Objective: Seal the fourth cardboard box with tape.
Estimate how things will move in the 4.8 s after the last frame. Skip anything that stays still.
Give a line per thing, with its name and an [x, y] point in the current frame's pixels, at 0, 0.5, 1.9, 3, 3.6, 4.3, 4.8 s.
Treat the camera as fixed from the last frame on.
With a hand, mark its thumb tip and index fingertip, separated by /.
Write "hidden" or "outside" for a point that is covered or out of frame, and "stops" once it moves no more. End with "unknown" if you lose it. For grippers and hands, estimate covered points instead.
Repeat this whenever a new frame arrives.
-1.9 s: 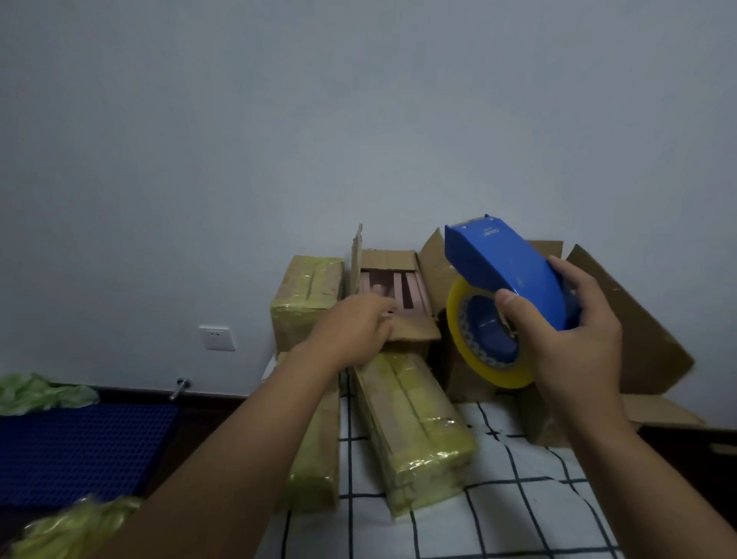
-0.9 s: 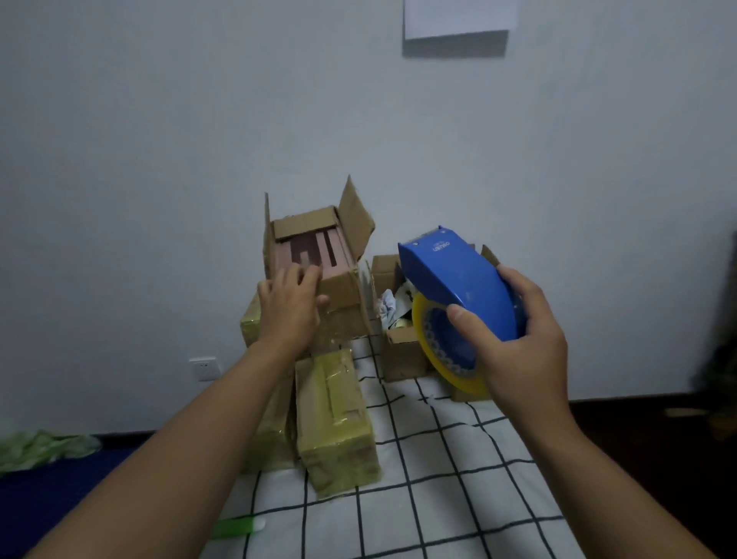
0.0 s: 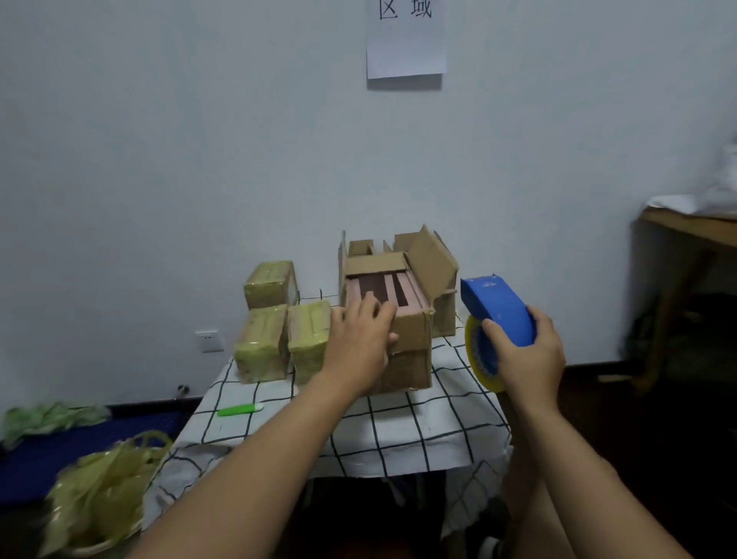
blue tape dispenser with yellow tape roll: [496, 323] [468, 345] [456, 359] [436, 288] [433, 284] [398, 287] [388, 297]
brown cardboard box with shipping label and pink contents: [389, 320] [385, 360] [385, 363] [382, 373] [375, 368] [398, 380] [396, 372]
left hand: [396, 329]/[393, 310] [391, 385]/[388, 364] [373, 349]/[349, 303] [379, 375]/[375, 336] [416, 382]/[383, 358] [342, 371]/[355, 356] [322, 297]/[348, 319]
right hand: [488, 320]/[523, 304] [459, 348]/[489, 332] [448, 368]/[474, 351] [440, 285]/[465, 268] [434, 278]/[459, 261] [401, 281]/[404, 253] [398, 288]/[389, 266]

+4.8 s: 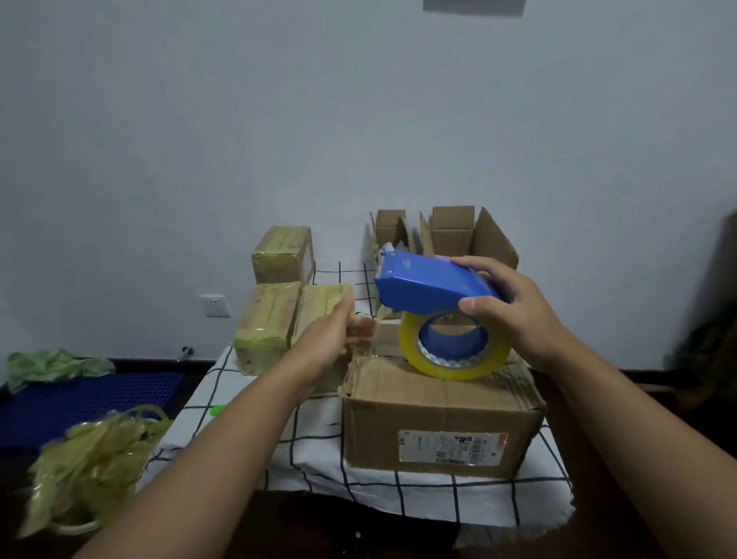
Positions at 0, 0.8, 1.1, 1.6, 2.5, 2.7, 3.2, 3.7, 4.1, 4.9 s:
blue tape dispenser with yellow tape roll: [443, 309] [438, 309] [432, 312] [443, 312] [450, 321] [446, 321] [443, 322] [443, 323] [444, 324] [455, 325]
left hand: [349, 293]/[380, 324] [371, 308]/[372, 319] [359, 310]/[362, 322] [345, 308]/[340, 320] [339, 348]/[337, 357] [342, 356]/[342, 364] [335, 375]/[334, 375] [388, 377]/[359, 336] [405, 384]/[360, 337] [419, 417]/[385, 323]
right hand: [462, 301]/[446, 263] [455, 304]/[440, 263] [442, 306]/[428, 262] [443, 297]/[425, 263] [442, 305]/[425, 276] [436, 307]/[420, 279] [433, 307]/[418, 280] [433, 305]/[418, 278] [431, 307]/[422, 280] [445, 311]/[428, 284]

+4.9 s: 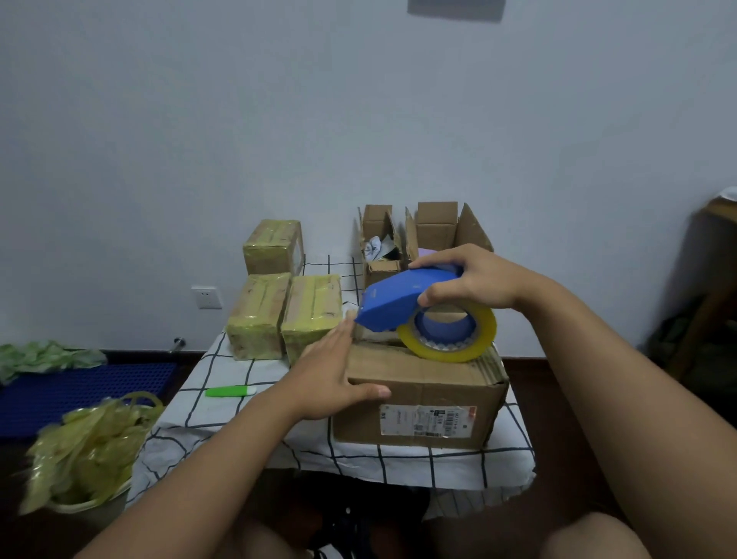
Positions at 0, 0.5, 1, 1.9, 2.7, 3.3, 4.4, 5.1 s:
blue tape dispenser with yellow tape roll: [428, 309] [449, 312] [444, 314] [444, 319] [510, 321] [511, 325] [511, 324] [521, 330]
left hand: [395, 390]/[367, 308] [390, 390]/[365, 314] [388, 390]/[379, 321] [421, 400]/[394, 331] [412, 396]/[390, 324] [430, 400]/[403, 329] [500, 396]/[440, 329] [510, 393]/[453, 339]
right hand: [419, 296]/[405, 272] [435, 295]/[424, 275] [427, 294]/[416, 281] [430, 297]/[419, 279] [489, 303]/[475, 283] [490, 309]/[476, 284] [501, 306]/[479, 283] [511, 303]/[500, 283]

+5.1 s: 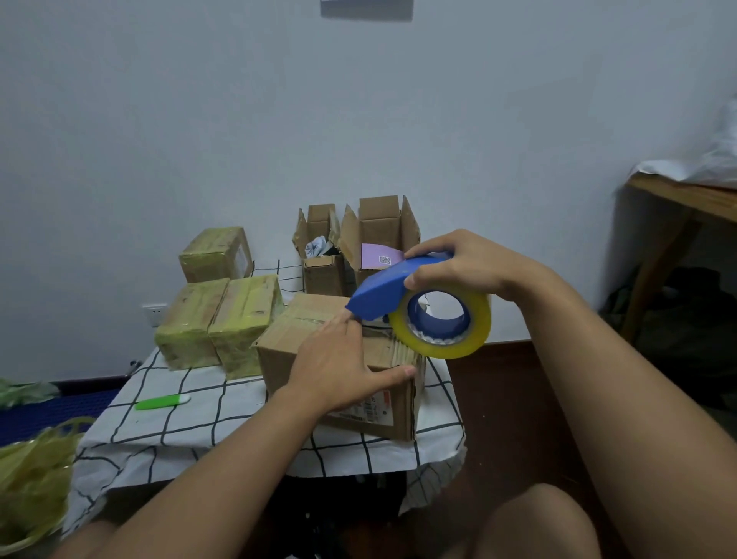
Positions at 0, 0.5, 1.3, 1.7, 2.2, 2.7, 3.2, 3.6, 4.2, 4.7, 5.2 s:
blue tape dispenser with yellow tape roll: [420, 302] [453, 307] [456, 324] [471, 333] [499, 349] [510, 364] [520, 378] [526, 392] [487, 365] [485, 356] [496, 364]
left hand: [414, 364]/[368, 321] [412, 367]/[385, 306] [428, 370]/[412, 319] [425, 367]/[416, 319] [422, 365]/[420, 315] [422, 364]/[427, 320] [421, 365]/[428, 323] [424, 368]/[430, 325] [425, 372]/[431, 328] [425, 403]/[427, 332] [446, 395]/[433, 336]
right hand: [405, 277]/[401, 260] [443, 286]/[435, 264] [454, 309]/[443, 281] [474, 323]/[462, 293] [506, 342]/[492, 310] [519, 358]/[504, 322] [525, 367]/[515, 334] [525, 382]/[514, 349] [457, 347]/[454, 331] [448, 343]/[453, 331] [477, 347]/[490, 325]

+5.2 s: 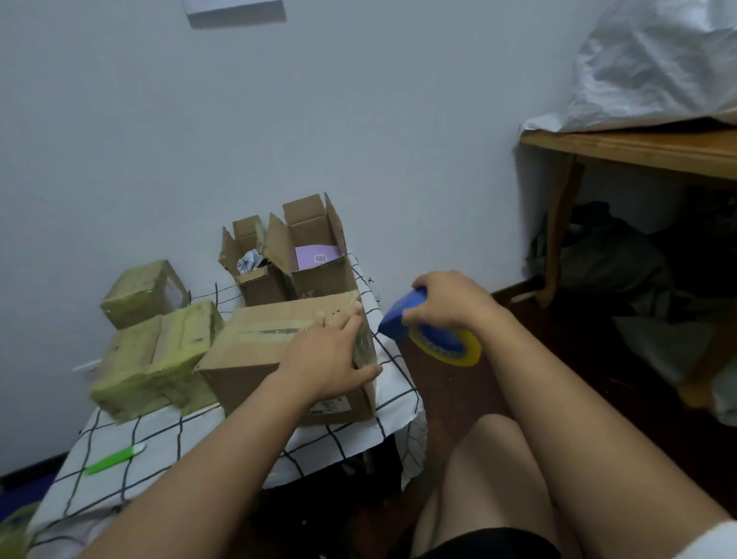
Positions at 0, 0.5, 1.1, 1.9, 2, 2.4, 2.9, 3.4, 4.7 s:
blue tape dispenser with yellow tape roll: [426, 328] [418, 318] [413, 314] [339, 259] [312, 258] [279, 278] [281, 278] [283, 277] [313, 242]
brown cardboard box with shipping label and pink contents: [291, 360] [292, 359] [292, 359] [290, 362] [291, 363] [293, 360] [291, 361] [293, 359] [252, 364]
left hand: [386, 367]/[367, 318] [363, 386]/[373, 336] [363, 383]/[365, 350] [288, 386]/[247, 322] [277, 386]/[244, 327] [270, 375]/[225, 329] [259, 373]/[223, 333] [256, 373]/[221, 343] [279, 377]/[263, 332]
right hand: [405, 318]/[415, 295] [407, 306]/[425, 281] [403, 304]/[425, 277] [331, 259]/[355, 219] [305, 256]/[327, 216] [275, 263]/[288, 237] [281, 265]/[293, 237] [283, 267]/[300, 237] [319, 224]/[335, 201]

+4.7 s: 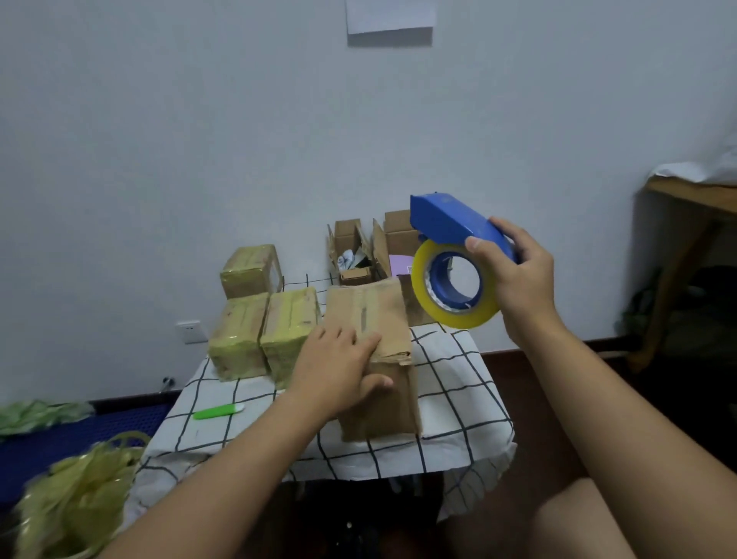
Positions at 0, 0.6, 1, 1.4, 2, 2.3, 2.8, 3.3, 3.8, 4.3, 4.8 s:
blue tape dispenser with yellow tape roll: [458, 254] [434, 275] [437, 293] [437, 336] [404, 350] [401, 351] [405, 328] [440, 321] [435, 331] [435, 324] [430, 322]
left hand: [394, 376]/[380, 329] [396, 383]/[380, 310] [381, 363]/[370, 322] [356, 295]/[371, 299] [327, 332]/[348, 319] [331, 323]/[336, 345] [325, 338]/[332, 336] [342, 319]/[345, 329] [339, 326]/[345, 331] [298, 328]/[303, 337] [314, 341]/[313, 356]
right hand: [473, 238]/[489, 218] [446, 262]/[463, 238] [445, 285]/[456, 254] [463, 317]/[441, 290] [426, 330]/[409, 305] [422, 336]/[404, 302] [410, 321]/[394, 282] [444, 311]/[423, 278] [446, 325]/[424, 291] [436, 317]/[414, 281] [424, 315]/[401, 286]

